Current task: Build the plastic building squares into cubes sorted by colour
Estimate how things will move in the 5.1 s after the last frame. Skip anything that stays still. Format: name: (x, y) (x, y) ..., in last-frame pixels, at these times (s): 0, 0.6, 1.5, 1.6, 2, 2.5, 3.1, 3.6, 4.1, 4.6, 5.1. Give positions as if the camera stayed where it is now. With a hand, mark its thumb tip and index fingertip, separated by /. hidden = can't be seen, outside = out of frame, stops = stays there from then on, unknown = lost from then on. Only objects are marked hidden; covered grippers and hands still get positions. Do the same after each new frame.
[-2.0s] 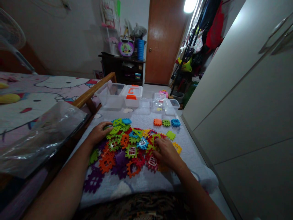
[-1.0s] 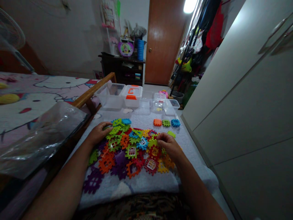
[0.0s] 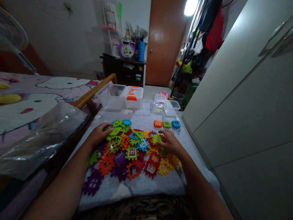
lime green solid square: (157, 139) (157, 139) (148, 123) stops
blue open-frame square: (134, 136) (134, 136) (134, 136) (134, 136) (134, 136) (134, 136) (134, 136) (131, 137) (130, 135) stops
right hand: (158, 142)/(157, 134) (157, 146)/(155, 137) (149, 128)/(149, 120) (150, 127)/(149, 118) (150, 127)/(148, 120) (150, 127)/(147, 120) (134, 144)/(135, 129) (136, 140)/(132, 135) (134, 139)/(132, 133) (131, 139)/(132, 130) (131, 138)/(130, 131)

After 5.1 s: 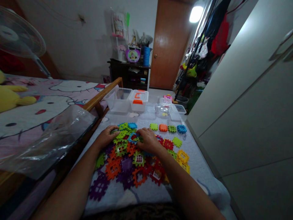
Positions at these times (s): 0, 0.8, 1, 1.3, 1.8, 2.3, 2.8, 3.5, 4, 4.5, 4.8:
blue open-frame square: (134, 138) (157, 137) (157, 140) (158, 140) (158, 139) hidden hidden hidden hidden hidden hidden
blue square with white window: (149, 149) (149, 149) (149, 149) (149, 149) (149, 149) (150, 147) (162, 138) (161, 141) (161, 140) (184, 126) (182, 127)
right hand: (137, 142)/(136, 135) (160, 137)/(159, 136) (158, 144)/(158, 142) (164, 144)/(161, 144) (159, 144)/(158, 136) (153, 153)/(148, 141) (161, 143)/(163, 135) (160, 147)/(159, 138) (161, 147)/(159, 138) (184, 130)/(182, 122) (184, 132)/(179, 124)

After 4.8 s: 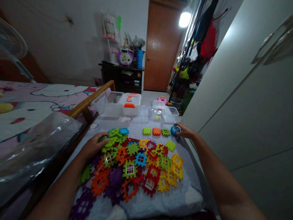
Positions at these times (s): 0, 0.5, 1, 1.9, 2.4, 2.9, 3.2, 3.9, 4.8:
lime green cut-out square: (158, 150) (158, 150) (158, 150) (158, 149) (162, 148) (168, 145) (166, 146) hidden hidden
right hand: (177, 134)/(173, 127) (178, 134)/(173, 126) (178, 134)/(174, 126) (160, 155)/(156, 148) (167, 144)/(165, 143) (166, 147)/(165, 142) (162, 149)/(160, 146) (162, 147)/(159, 146) (164, 141)/(162, 141)

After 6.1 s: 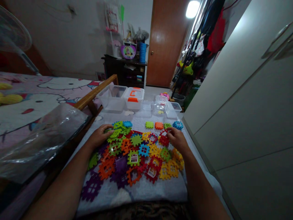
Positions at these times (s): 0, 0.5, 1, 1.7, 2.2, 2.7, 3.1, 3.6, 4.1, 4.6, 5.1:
red square with white window: (164, 135) (165, 139) (166, 139) (166, 137) (166, 137) (163, 130) (142, 122) (140, 125) stops
left hand: (115, 131)/(114, 129) (115, 131)/(114, 129) (114, 131)/(113, 128) (115, 131)/(114, 128) (115, 131)/(114, 129) (115, 131)/(114, 129) (114, 131)/(114, 128) (114, 129)/(114, 128) (115, 126)/(116, 125) (127, 124)/(127, 123) (123, 130)/(125, 127)
right hand: (168, 134)/(165, 131) (167, 137)/(164, 136) (168, 135)/(166, 132) (167, 142)/(164, 135) (166, 142)/(164, 135) (162, 136)/(161, 129) (141, 126)/(142, 120) (141, 124)/(141, 117) (140, 129)/(139, 124) (142, 126)/(142, 118) (135, 131)/(131, 125)

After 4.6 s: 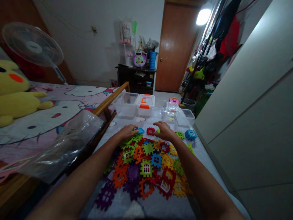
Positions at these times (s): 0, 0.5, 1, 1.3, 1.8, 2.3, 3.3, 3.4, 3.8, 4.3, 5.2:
blue solid square: (140, 131) (140, 136) (140, 137) (147, 132) (173, 149) (173, 149) (174, 148) (174, 148) (176, 147) stops
blue four-pane square: (156, 161) (156, 161) (156, 161) (156, 161) (156, 161) (156, 161) (156, 161) (156, 161) (156, 161) (156, 159) (176, 146)
left hand: (139, 131)/(139, 129) (135, 137)/(137, 134) (129, 132)/(132, 130) (129, 135)/(131, 134) (125, 138)/(124, 136) (121, 138)/(122, 137) (122, 139)/(123, 138) stops
right hand: (154, 133)/(153, 125) (147, 138)/(143, 132) (144, 140)/(141, 140) (151, 132)/(146, 129) (175, 146)/(171, 145) (178, 154)/(175, 144) (173, 154)/(172, 141) (173, 154)/(172, 142) (175, 153)/(174, 142) (156, 169)/(157, 153) (175, 153)/(175, 144)

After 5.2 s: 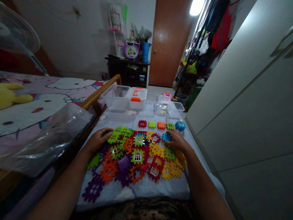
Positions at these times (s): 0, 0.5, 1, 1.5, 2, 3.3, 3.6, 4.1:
blue solid square: (167, 139) (166, 139) (166, 137) (181, 123) stops
blue four-pane square: (167, 137) (166, 138) (166, 137) (181, 123) stops
lime green solid square: (178, 140) (178, 140) (178, 140) (178, 140) (178, 140) (175, 139) (172, 135) (153, 123)
right hand: (165, 143)/(166, 135) (165, 143)/(166, 137) (166, 141)/(165, 133) (184, 127)/(180, 121) (183, 127)/(183, 118) (177, 142)/(170, 135) (173, 141)/(171, 132) (153, 127)/(153, 121)

